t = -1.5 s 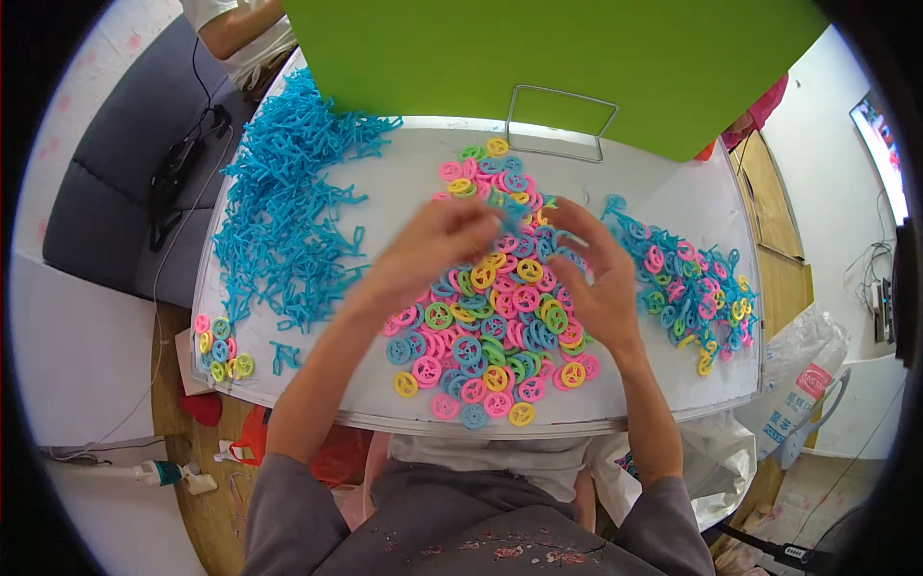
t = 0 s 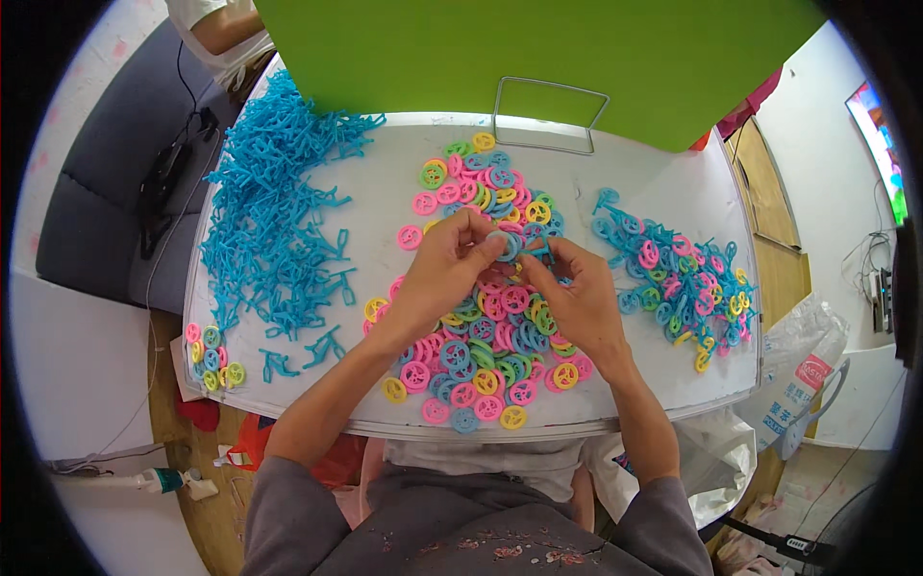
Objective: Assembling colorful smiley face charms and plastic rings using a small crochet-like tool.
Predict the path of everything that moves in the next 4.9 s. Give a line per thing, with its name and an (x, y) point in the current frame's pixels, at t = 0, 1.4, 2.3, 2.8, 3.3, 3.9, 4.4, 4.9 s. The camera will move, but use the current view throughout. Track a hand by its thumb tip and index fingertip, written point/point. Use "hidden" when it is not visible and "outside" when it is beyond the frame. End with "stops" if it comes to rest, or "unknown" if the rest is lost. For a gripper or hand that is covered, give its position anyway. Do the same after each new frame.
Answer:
left hand: (506, 244)/(500, 242) (505, 240)/(507, 222) (506, 243)/(519, 227) (505, 243)/(514, 228) (501, 245)/(510, 230) (500, 253)/(513, 238) (493, 243)/(501, 238) (487, 245)/(500, 244)
right hand: (529, 262)/(526, 255) (533, 254)/(540, 235) (539, 258)/(542, 238) (536, 263)/(534, 249) (529, 264)/(530, 256) (527, 269)/(525, 260) (523, 262)/(530, 250) (528, 258)/(530, 247)

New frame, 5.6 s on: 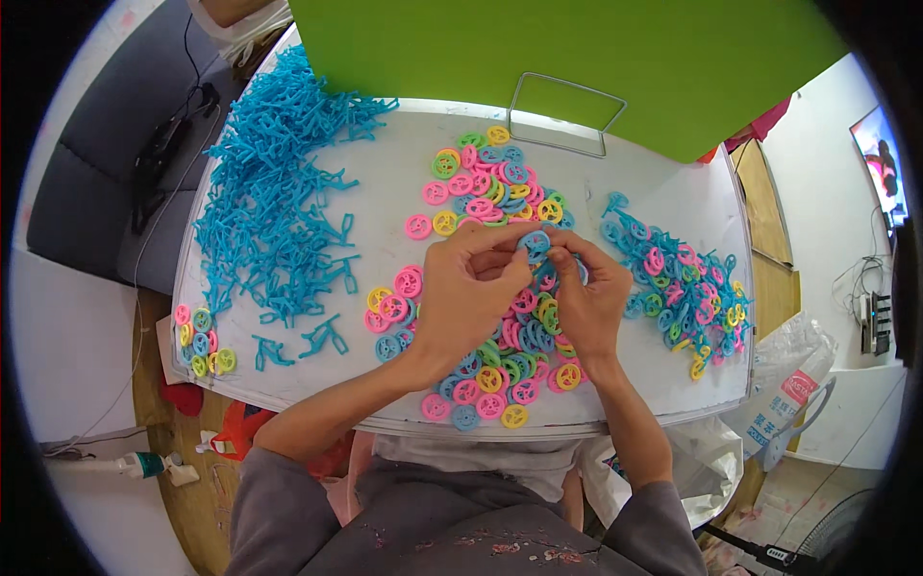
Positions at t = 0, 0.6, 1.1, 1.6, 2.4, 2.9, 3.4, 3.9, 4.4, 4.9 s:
light blue plastic wheel charm: (534, 246) (529, 250) (524, 244) (533, 243) (539, 246) (537, 253) (538, 244) (512, 261) (508, 256) (520, 247)
teal plastic forked frame: hidden hidden (534, 272) (537, 272) hidden hidden hidden hidden hidden (569, 273)
left hand: (519, 256)/(532, 222) (517, 255)/(524, 232) (511, 244)/(520, 224) (520, 257)/(533, 223) (528, 262)/(537, 220) (533, 262)/(538, 229) (532, 253)/(541, 222) (509, 241)/(521, 223) (508, 240)/(516, 214) (507, 240)/(512, 223)
right hand: (551, 248)/(548, 241) (555, 250)/(549, 241) (543, 250)/(543, 246) (548, 251)/(545, 249) (551, 256)/(549, 247) (549, 257)/(543, 251) (556, 247)/(556, 240) (540, 263)/(540, 254) (533, 269)/(536, 258) (542, 265)/(545, 254)

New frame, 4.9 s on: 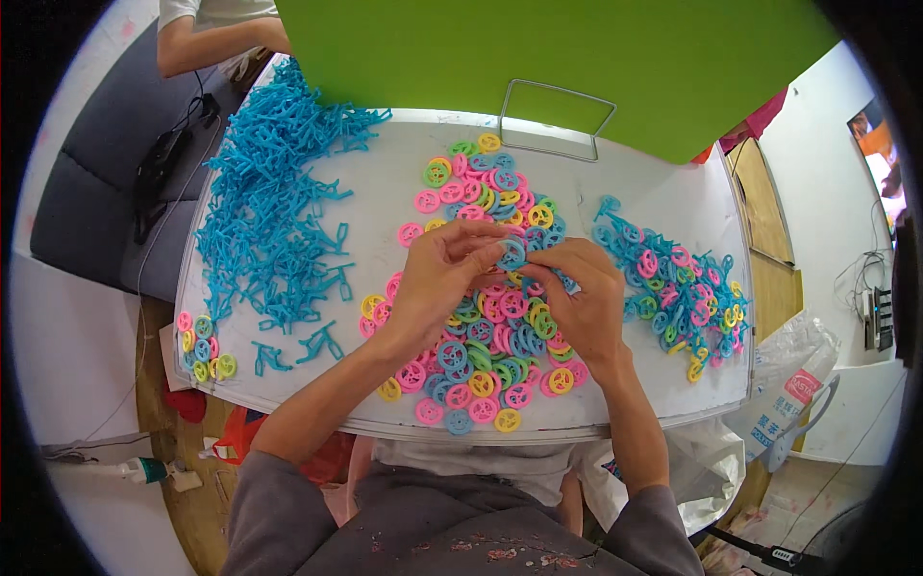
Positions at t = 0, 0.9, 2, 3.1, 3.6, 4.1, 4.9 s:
light blue plastic wheel charm: (511, 253) (511, 258) (491, 255) (486, 231) (500, 241) (497, 243) (492, 247)
teal plastic forked frame: (560, 278) hidden hidden (519, 243) (534, 248) (589, 220) (530, 257)
left hand: (497, 246)/(503, 229) (506, 252)/(513, 240) (486, 246)/(490, 246) (485, 234)/(485, 219) (485, 233)/(495, 222) (499, 251)/(515, 228) (494, 242)/(491, 240)
right hand: (532, 271)/(535, 260) (531, 273)/(534, 264) (511, 271)/(524, 259) (533, 275)/(523, 238) (553, 272)/(541, 220) (584, 233)/(586, 215) (532, 266)/(534, 250)

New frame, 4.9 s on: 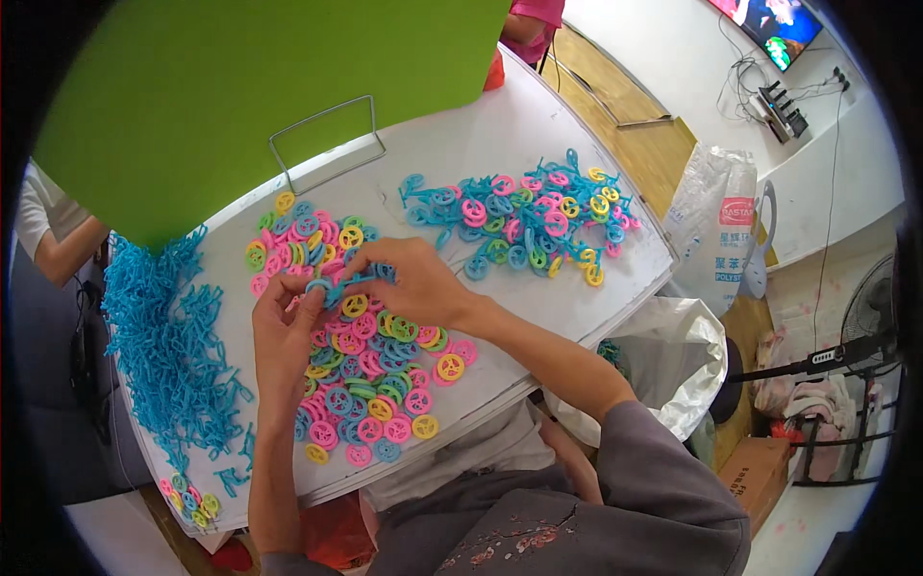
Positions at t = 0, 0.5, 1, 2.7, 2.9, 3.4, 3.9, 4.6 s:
left hand: (317, 288)/(316, 287) (303, 288)/(303, 290) (311, 291)/(312, 288) (315, 297)/(323, 282) (315, 302)/(324, 285) (299, 291)/(306, 265) (307, 293)/(308, 283) (302, 297)/(306, 289)
right hand: (359, 287)/(353, 273) (347, 290)/(347, 277) (346, 280)/(352, 272) (345, 286)/(356, 280) (343, 286)/(352, 285) (334, 282)/(338, 278) (345, 292)/(345, 275) (337, 301)/(335, 295)

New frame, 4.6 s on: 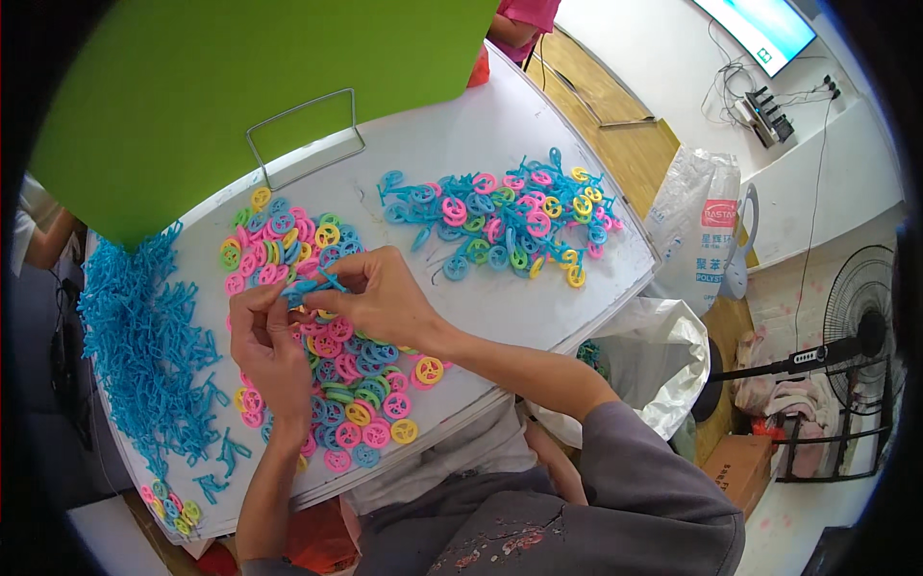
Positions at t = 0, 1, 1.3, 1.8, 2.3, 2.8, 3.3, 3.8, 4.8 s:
light blue plastic wheel charm: (294, 295) (291, 301) (292, 297) (300, 285) (300, 296) (301, 295) (304, 291) (303, 278) (401, 176)
teal plastic forked frame: (323, 282) (324, 284) (321, 289) (325, 275) (326, 274) (325, 271) (327, 272) (340, 255) (441, 166)
left hand: (277, 299)/(281, 290) (282, 303)/(281, 302) (280, 300)/(278, 296) (280, 291)/(285, 277) (285, 298)/(290, 292) (284, 305)/(294, 283) (284, 293)/(288, 272) (281, 280)/(294, 264) (197, 287)/(187, 262)
right hand: (313, 302)/(311, 297) (318, 303)/(313, 297) (318, 304)/(319, 295) (317, 287)/(315, 271) (317, 289)/(319, 291) (320, 284)/(320, 286) (325, 286)/(332, 287) (332, 273)/(326, 264) (424, 188)/(424, 170)

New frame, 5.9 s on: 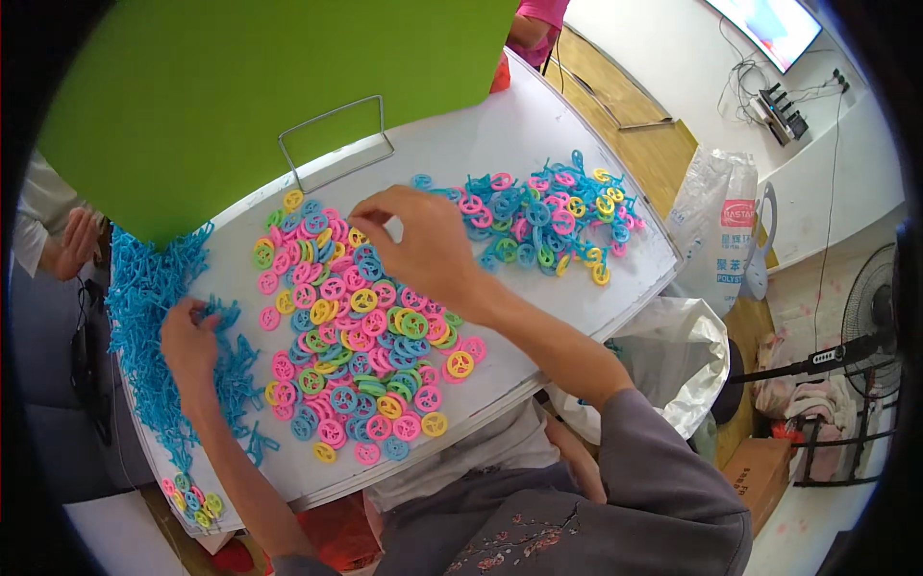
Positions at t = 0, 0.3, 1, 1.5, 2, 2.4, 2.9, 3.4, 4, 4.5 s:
teal plastic forked frame: hidden hidden (341, 305) (349, 258) (352, 256) (341, 262) (359, 251) (346, 274) stops
left hand: (207, 321)/(197, 313) (168, 314)/(168, 306) (321, 276)/(325, 273) (314, 319)/(310, 299) (318, 283)/(321, 269) (308, 281)/(312, 266) (315, 275)/(320, 258) (312, 286)/(321, 274) (305, 283)/(308, 272) (312, 289)/(311, 285)
right hand: (360, 228)/(364, 218) (358, 249)/(358, 240) (347, 299)/(327, 262) (351, 258)/(355, 255) (347, 261)/(355, 259) (342, 261)/(346, 265) (359, 256)/(357, 254) (344, 287)/(339, 271) (348, 296)/(342, 272) (345, 293)/(348, 285)

